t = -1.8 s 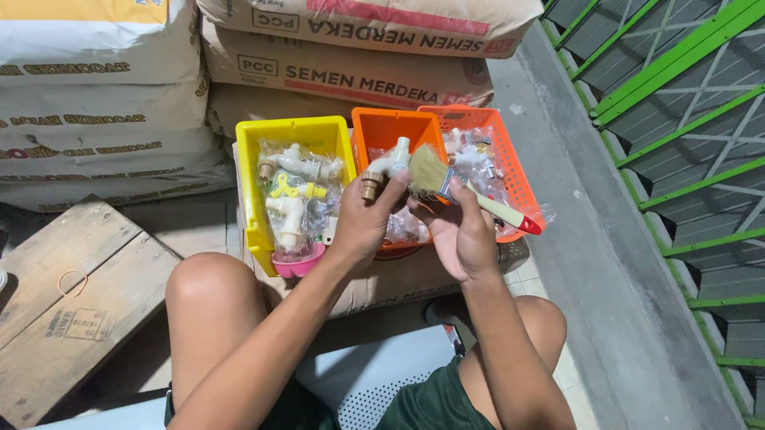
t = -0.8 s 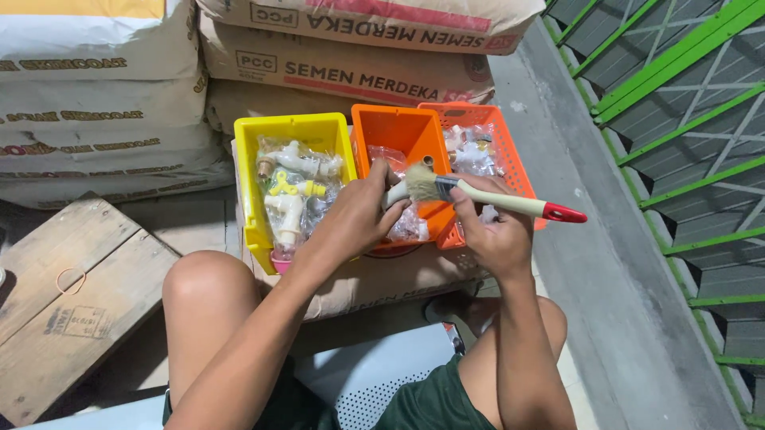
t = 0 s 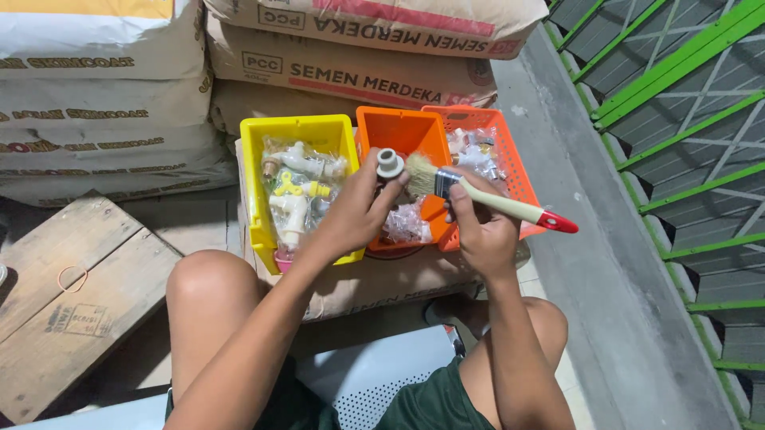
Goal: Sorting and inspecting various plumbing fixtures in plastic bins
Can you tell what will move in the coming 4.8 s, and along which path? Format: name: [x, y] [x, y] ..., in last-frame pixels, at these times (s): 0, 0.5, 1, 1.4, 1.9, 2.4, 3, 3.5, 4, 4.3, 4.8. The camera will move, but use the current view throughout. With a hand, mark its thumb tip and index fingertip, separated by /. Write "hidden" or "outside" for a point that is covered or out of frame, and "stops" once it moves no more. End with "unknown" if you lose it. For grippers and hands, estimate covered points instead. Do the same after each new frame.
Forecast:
white plastic faucet with brass tip: [388, 166] [391, 188] [392, 194] [394, 198] [390, 199] [392, 200] [396, 199] [388, 212] [393, 199] stops
paintbrush with red-tipped handle: [484, 199] [484, 205] [489, 201] [490, 210] [487, 199] [485, 211] [487, 214] [493, 202] [487, 217] stops
left hand: [403, 179]/[398, 178] [389, 151]/[424, 181] [399, 150]/[417, 198] [398, 156]/[424, 191] [397, 159]/[412, 192] [404, 158]/[426, 197] [409, 166]/[428, 201] [401, 167]/[419, 198] [399, 157]/[421, 188] [402, 160]/[423, 190] [408, 168]/[429, 196]
right hand: [457, 184]/[451, 168] [452, 201]/[442, 191] [459, 188]/[448, 175] [455, 211]/[442, 201] [458, 192]/[446, 177] [451, 217]/[428, 208] [445, 216]/[427, 211] [458, 201]/[441, 194] [446, 218]/[427, 207] [452, 205]/[433, 193] [448, 222]/[428, 208]

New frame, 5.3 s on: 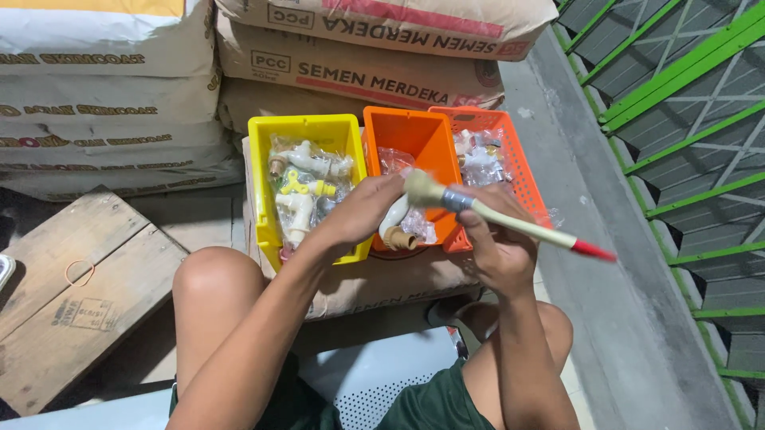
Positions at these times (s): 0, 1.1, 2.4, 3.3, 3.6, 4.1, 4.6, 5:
white plastic faucet with brass tip: [396, 214] [402, 197] [408, 160] [404, 167] [406, 166] [420, 183] [412, 208] [408, 210]
paintbrush with red-tipped handle: [502, 219] [543, 193] [523, 206] [496, 209] [486, 216] [536, 203] [515, 208] [509, 213]
left hand: [404, 176]/[428, 192] [407, 174]/[424, 173] [406, 185]/[413, 165] [412, 187]/[412, 169] [406, 179]/[412, 172] [410, 171]/[420, 181] [407, 175]/[417, 213] [402, 167]/[413, 202]
right hand: [469, 207]/[453, 184] [509, 190]/[488, 190] [483, 191]/[485, 166] [461, 197]/[459, 168] [453, 198]/[451, 173] [508, 183]/[512, 157] [491, 202]/[474, 184] [479, 201]/[463, 182]

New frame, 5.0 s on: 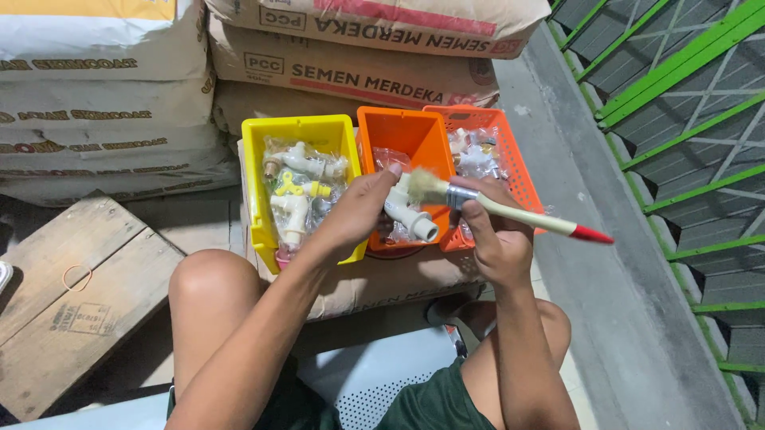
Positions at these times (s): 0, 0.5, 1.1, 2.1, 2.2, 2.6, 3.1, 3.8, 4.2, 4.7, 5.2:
white plastic faucet with brass tip: [403, 209] [401, 211] [388, 187] [390, 191] [397, 191] [412, 164] [412, 178] [400, 174] [309, 123] [279, 115] [259, 116]
paintbrush with red-tipped handle: [502, 210] [514, 210] [540, 203] [525, 207] [536, 199] [514, 173] [443, 175] [498, 179] [494, 169] [415, 154] [415, 154]
clear plastic bag: [391, 162] [391, 162] [391, 162] [391, 162] [391, 162] [391, 162] [391, 162] [391, 162] [391, 162] [391, 162] [370, 197]
left hand: [396, 167]/[407, 201] [386, 168]/[396, 203] [372, 149]/[386, 174] [356, 155]/[378, 173] [366, 152]/[385, 171] [396, 159]/[407, 171] [396, 169]/[406, 159] [406, 172]/[431, 188] [317, 112]/[341, 121] [283, 103]/[304, 101] [270, 104]/[289, 101]
right hand: [472, 200]/[456, 180] [487, 211]/[456, 203] [526, 205]/[496, 199] [480, 198]/[468, 187] [499, 192]/[479, 188] [490, 178]/[476, 169] [439, 196]/[419, 169] [478, 180]/[468, 172] [485, 172]/[474, 173] [427, 192]/[427, 169] [427, 202]/[423, 179]

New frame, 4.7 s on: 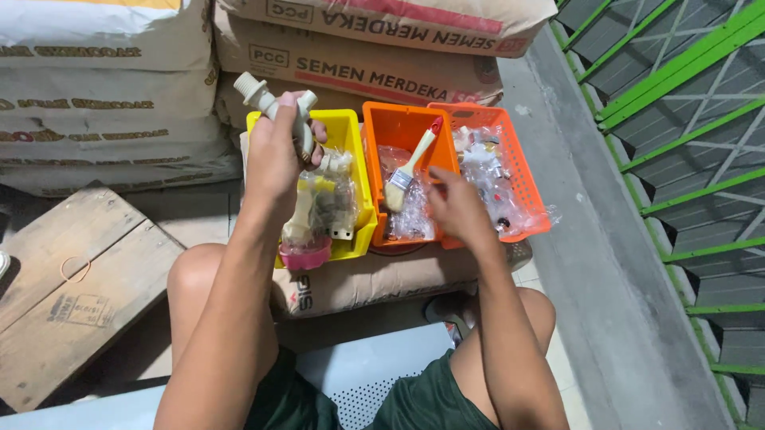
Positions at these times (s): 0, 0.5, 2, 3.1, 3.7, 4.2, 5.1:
white plastic faucet with brass tip: [285, 110] [267, 110] [463, 157] [474, 167] [482, 172] [457, 192] [485, 223]
clear plastic bag: [406, 185] [390, 190] [505, 163] [429, 169] [444, 165] [473, 166] [390, 127]
left hand: [289, 98]/[309, 96] [276, 98]/[294, 96] [432, 201]/[427, 192] [393, 153]/[390, 148] [396, 151]/[391, 156] [423, 172]/[422, 161] [378, 137]/[400, 143]
right hand: [430, 190]/[430, 167] [429, 200]/[426, 176] [459, 166]/[451, 161] [476, 180]/[481, 156] [493, 175]/[504, 161] [467, 201]/[438, 183] [450, 253]/[446, 207]

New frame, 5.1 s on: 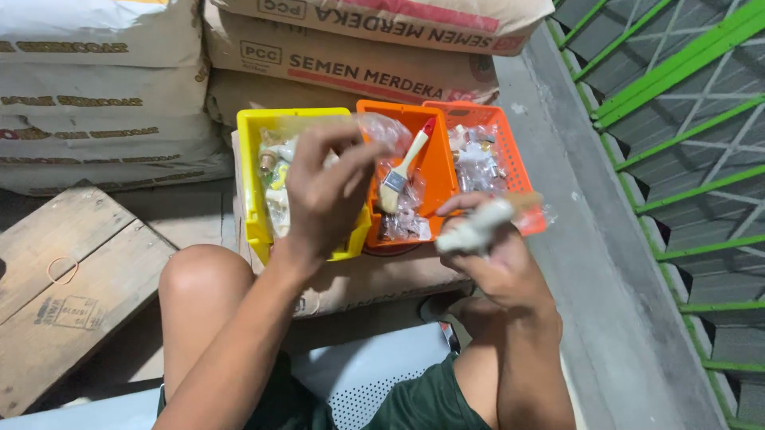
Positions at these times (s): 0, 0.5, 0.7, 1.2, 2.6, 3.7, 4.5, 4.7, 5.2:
white plastic faucet with brass tip: [480, 225] [401, 215] hidden hidden hidden [413, 192] [511, 179] [450, 198] [425, 197]
clear plastic bag: [373, 134] [346, 149] [390, 169] [388, 168] [412, 186] [360, 145] [367, 144] [374, 152] [334, 161]
left hand: [371, 136]/[394, 142] [396, 174]/[394, 166] [397, 172]/[392, 167] [396, 166]/[390, 162] [404, 170]/[395, 150] [377, 165]/[386, 161] [369, 143]/[358, 133] [374, 151]/[369, 138] [423, 176]/[423, 170]
right hand: [444, 255]/[441, 207] [435, 197]/[433, 189] [387, 196]/[387, 177] [384, 207]/[379, 213] [434, 189]/[435, 192] [425, 197]/[448, 166] [496, 188]/[497, 174] [431, 216]/[445, 194] [417, 208]/[414, 187]

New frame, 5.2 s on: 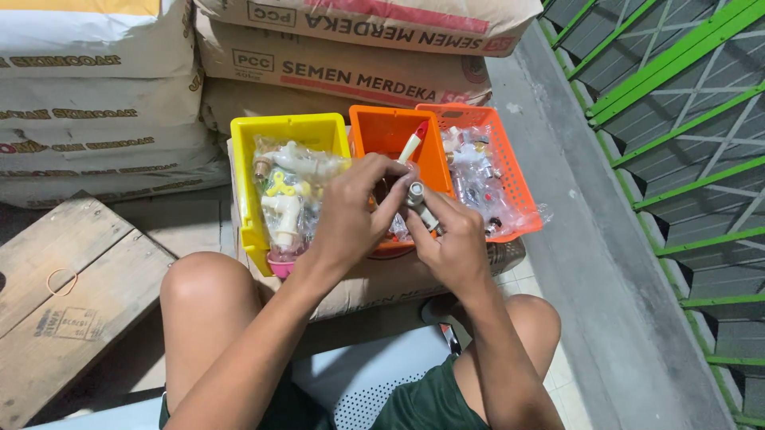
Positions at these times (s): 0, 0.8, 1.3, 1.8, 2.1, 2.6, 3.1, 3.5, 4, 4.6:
white plastic faucet with brass tip: [417, 199] [452, 209] [431, 206] [427, 178] [424, 160] [432, 162] [443, 197] [420, 208] [425, 199] [426, 198]
clear plastic bag: [325, 167] [405, 176] [403, 188] [384, 162] [406, 159] [414, 157] [431, 204] [412, 227] [419, 212] [421, 202]
left hand: [414, 179]/[414, 174] [432, 197]/[436, 191] [430, 190]/[430, 161] [437, 205]/[442, 180] [441, 209]/[444, 184] [434, 198]/[435, 188] [415, 179]/[414, 140] [418, 191]/[424, 185] [413, 174]/[415, 173] [408, 169]/[409, 162]
right hand: [410, 211]/[406, 190] [435, 214]/[447, 185] [435, 215]/[434, 194] [431, 210]/[440, 169] [457, 196]/[454, 170] [459, 193]/[465, 176] [485, 194]/[471, 183] [459, 209]/[461, 163] [456, 191]/[456, 187] [456, 189]/[456, 188]

